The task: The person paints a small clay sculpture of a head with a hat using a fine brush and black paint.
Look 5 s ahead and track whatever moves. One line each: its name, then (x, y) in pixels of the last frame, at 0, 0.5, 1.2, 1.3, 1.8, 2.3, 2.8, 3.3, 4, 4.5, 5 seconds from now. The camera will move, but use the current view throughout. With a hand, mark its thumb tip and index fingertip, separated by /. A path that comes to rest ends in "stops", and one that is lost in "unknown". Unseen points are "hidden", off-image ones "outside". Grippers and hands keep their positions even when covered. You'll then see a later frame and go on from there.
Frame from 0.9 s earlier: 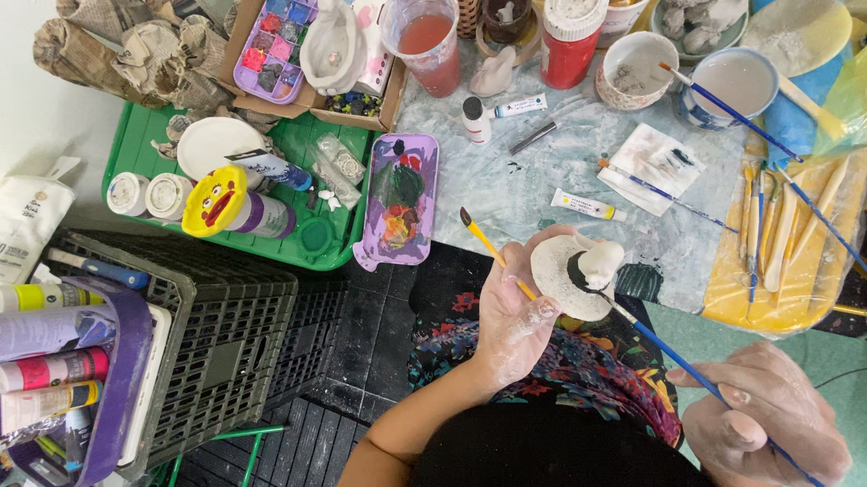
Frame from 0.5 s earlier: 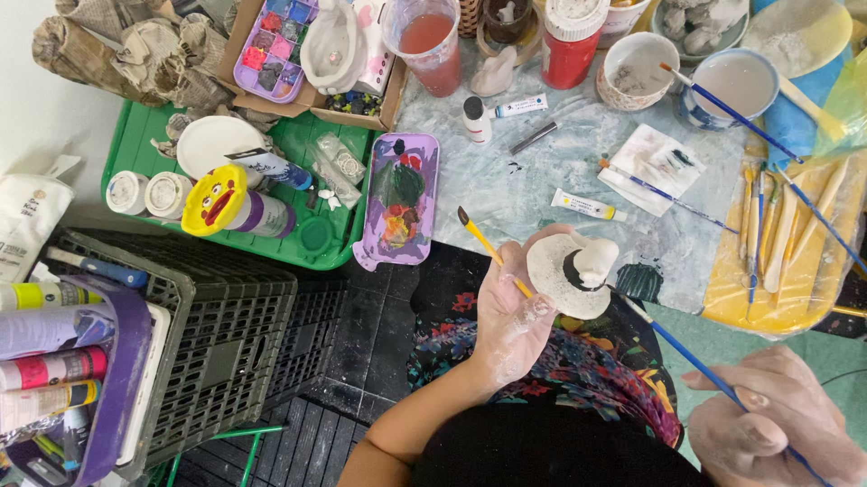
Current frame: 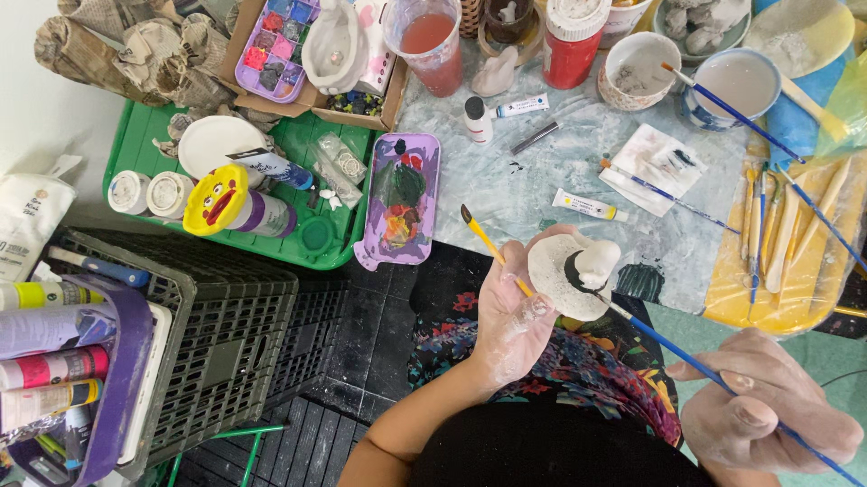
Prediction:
small clay head sculpture with hat: (572, 276) (569, 274) (573, 277) (573, 277) (573, 276) (574, 278) (572, 276) (507, 256) (516, 259) (523, 262) (551, 281)
fine blue-handled paintbrush: (715, 380) (742, 371) (738, 346) (734, 345) (732, 361) (734, 368) (742, 355) (727, 321) (633, 321) (641, 323) (700, 388)
yellow-handled paintbrush: (499, 256) (497, 252) (510, 261) (511, 261) (512, 261) (512, 263) (512, 263) (448, 256) (455, 265) (461, 267) (496, 269)
left hand: (546, 302)/(518, 275) (544, 292)/(521, 272) (544, 296)/(525, 275) (545, 295)/(526, 274) (541, 295)/(525, 275) (545, 295)/(525, 276) (542, 291)/(525, 279) (498, 273)/(476, 271) (516, 285)/(481, 275) (522, 288)/(488, 276) (527, 298)/(521, 279)
right hand: (754, 417)/(784, 378) (816, 402)/(796, 370) (792, 364)/(783, 344) (774, 361)/(779, 340) (755, 382)/(762, 356) (750, 386)/(769, 368) (781, 369)/(788, 351) (718, 307)/(715, 315) (616, 307)/(621, 307) (630, 310)/(628, 314) (742, 431)/(755, 401)

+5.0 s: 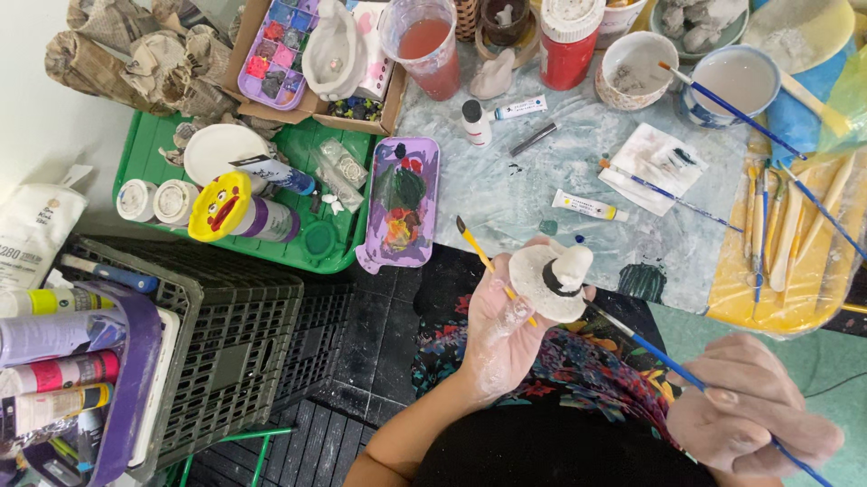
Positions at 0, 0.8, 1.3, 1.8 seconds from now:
left hand: (525, 299)/(520, 280) (525, 304)/(522, 285) (542, 315)/(527, 277) (552, 326)/(520, 289)
right hand: (747, 433)/(761, 401) (752, 409)/(758, 373) (723, 412)/(731, 387) (774, 420)/(778, 389)

